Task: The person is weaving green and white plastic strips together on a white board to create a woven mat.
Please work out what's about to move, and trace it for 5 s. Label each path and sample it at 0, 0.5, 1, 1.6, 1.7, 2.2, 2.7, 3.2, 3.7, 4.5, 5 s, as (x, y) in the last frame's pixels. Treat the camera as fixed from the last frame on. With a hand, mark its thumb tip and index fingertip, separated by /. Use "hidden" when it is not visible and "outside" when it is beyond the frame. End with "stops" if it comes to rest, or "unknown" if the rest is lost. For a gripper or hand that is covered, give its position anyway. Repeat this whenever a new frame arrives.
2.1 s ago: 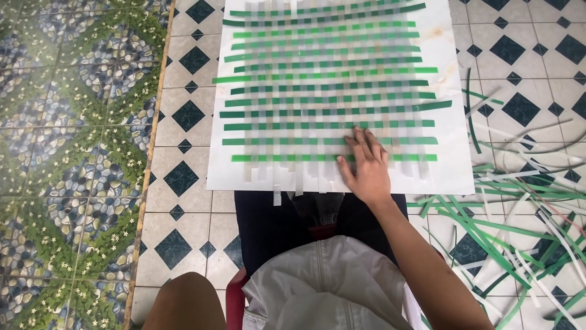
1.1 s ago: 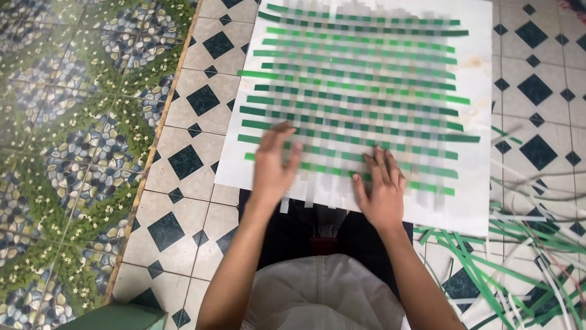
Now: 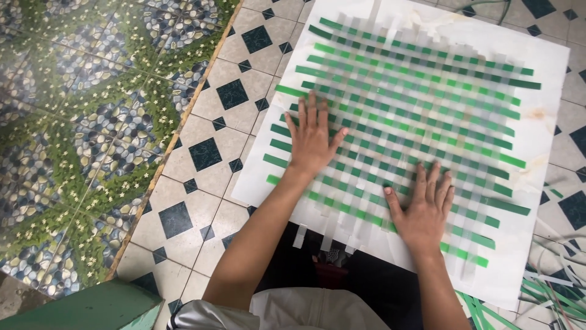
left hand: (348, 131)/(326, 105) (348, 130)/(326, 104) (350, 132)/(320, 102) (347, 128)/(319, 100) (348, 128)/(319, 100) (348, 128)/(321, 102) (349, 128)/(313, 97) (348, 127)/(317, 98) (347, 127)/(319, 98) (358, 131)/(329, 94) (362, 146)/(341, 104)
right hand: (383, 190)/(419, 166) (383, 189)/(418, 166) (444, 160)/(494, 152) (449, 156)/(510, 156) (450, 156)/(512, 156) (450, 155)/(519, 156) (449, 155)/(518, 158) (449, 153)/(517, 158) (449, 152)/(518, 158) (440, 159)/(495, 142) (430, 156)/(475, 141)

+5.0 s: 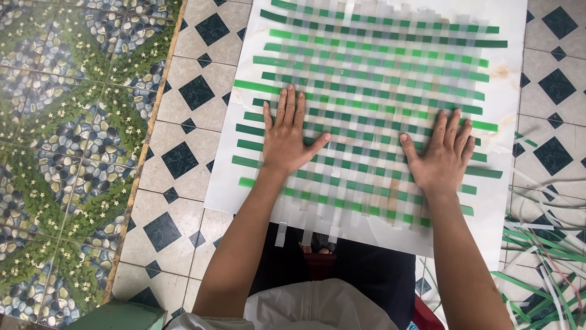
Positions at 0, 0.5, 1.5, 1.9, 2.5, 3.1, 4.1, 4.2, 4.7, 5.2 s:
left hand: (331, 134)/(302, 93) (333, 127)/(302, 87) (331, 129)/(316, 92) stops
right hand: (400, 135)/(443, 111) (397, 143)/(439, 115) (440, 124)/(479, 127) (435, 124)/(469, 127) (506, 126)/(506, 127) (491, 118)/(507, 135) (486, 124)/(495, 139) (487, 124)/(494, 137) (489, 123)/(497, 132) (489, 123)/(494, 132)

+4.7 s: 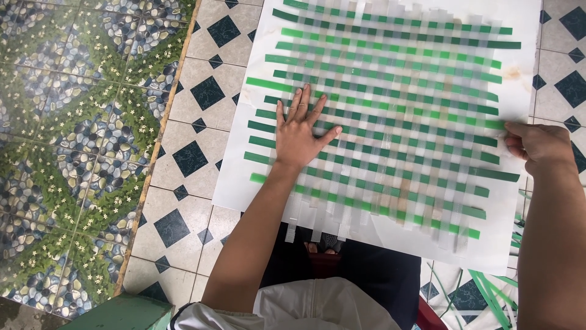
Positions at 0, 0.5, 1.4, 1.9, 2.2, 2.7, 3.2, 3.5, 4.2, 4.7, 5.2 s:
left hand: (340, 129)/(326, 94) (340, 129)/(326, 95) (339, 130)/(326, 95) (338, 130)/(325, 96) (337, 130)/(325, 96) (338, 130)/(325, 96) (338, 131)/(326, 96) (339, 131)/(325, 97) (342, 132)/(325, 97) (339, 127)/(305, 85) (318, 112)/(271, 86)
right hand: (504, 124)/(512, 133) (504, 124)/(509, 133) (501, 126)/(509, 134) (500, 125)/(508, 134) (499, 123)/(505, 131) (499, 121)/(506, 127) (499, 123)/(503, 124) (499, 122)/(500, 129) (505, 123)/(505, 132) (475, 122)/(505, 114) (450, 133)/(481, 132)

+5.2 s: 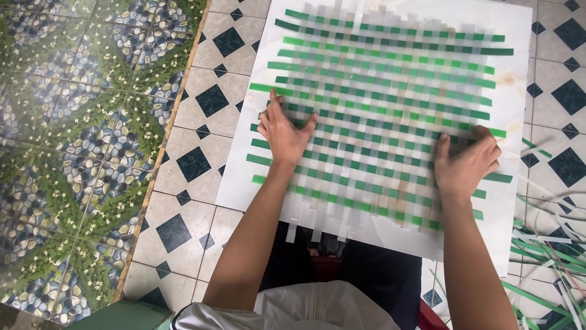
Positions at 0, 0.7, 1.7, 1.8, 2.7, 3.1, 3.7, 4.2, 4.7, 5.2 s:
left hand: (317, 116)/(273, 92) (295, 117)/(280, 97) (268, 101)/(279, 93) (267, 99)/(280, 95) (287, 120)/(282, 102) (328, 175)/(308, 143) (349, 165)/(326, 127) (333, 150)/(325, 127) (341, 150)/(327, 130) (337, 147)/(324, 127)
right hand: (445, 136)/(474, 135) (498, 154)/(508, 132) (491, 130)/(502, 123) (493, 130)/(503, 122) (481, 131)/(494, 127) (385, 193)/(410, 167) (380, 174)/(405, 147) (377, 160)/(401, 134) (393, 164)/(395, 137) (384, 159)/(385, 139)

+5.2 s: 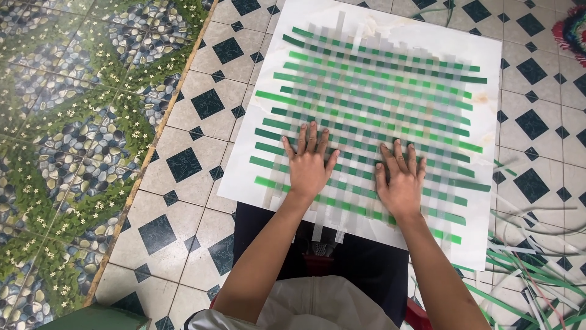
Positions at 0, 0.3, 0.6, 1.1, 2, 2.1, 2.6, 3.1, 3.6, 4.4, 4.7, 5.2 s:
left hand: (339, 151)/(327, 133) (337, 139)/(324, 130) (347, 125)/(336, 105) (346, 125)/(337, 106) (345, 115)/(331, 86) (344, 115)/(332, 86) (354, 146)/(348, 131) (359, 161)/(352, 132) (342, 191)/(355, 172) (329, 205)/(348, 181) (331, 205)/(349, 183) (334, 203)/(352, 181)
right hand: (380, 165)/(381, 147) (397, 135)/(404, 128) (296, 200)/(283, 167) (229, 294)/(200, 277) (411, 119)/(431, 110) (412, 121)/(430, 110) (413, 126)/(434, 113) (481, 218)/(478, 220) (454, 248)/(457, 236) (456, 244)/(458, 234) (456, 245)/(457, 233) (457, 242)/(462, 233)

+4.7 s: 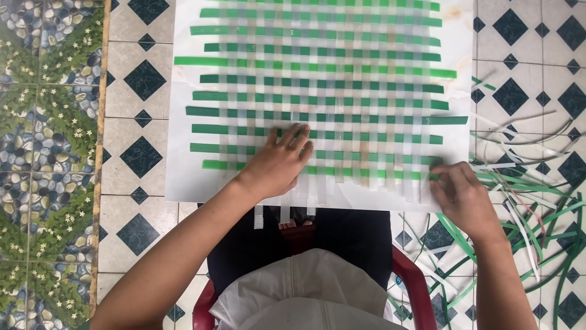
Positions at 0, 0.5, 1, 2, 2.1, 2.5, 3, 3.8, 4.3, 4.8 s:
left hand: (294, 174)/(308, 145) (296, 171)/(311, 143) (297, 170)/(312, 143) (292, 173)/(310, 144) (291, 174)/(310, 145) (298, 174)/(311, 145) (296, 172)/(308, 143) (269, 139)/(290, 110) (272, 134)/(290, 110) (277, 124)/(287, 107)
right hand: (435, 186)/(435, 173) (436, 182)/(441, 171) (436, 182)/(442, 171) (402, 175)/(397, 166) (401, 176)/(397, 165) (400, 174)/(396, 162) (401, 173)/(399, 162) (349, 140)/(340, 104) (347, 137)/(334, 116) (347, 134)/(332, 116)

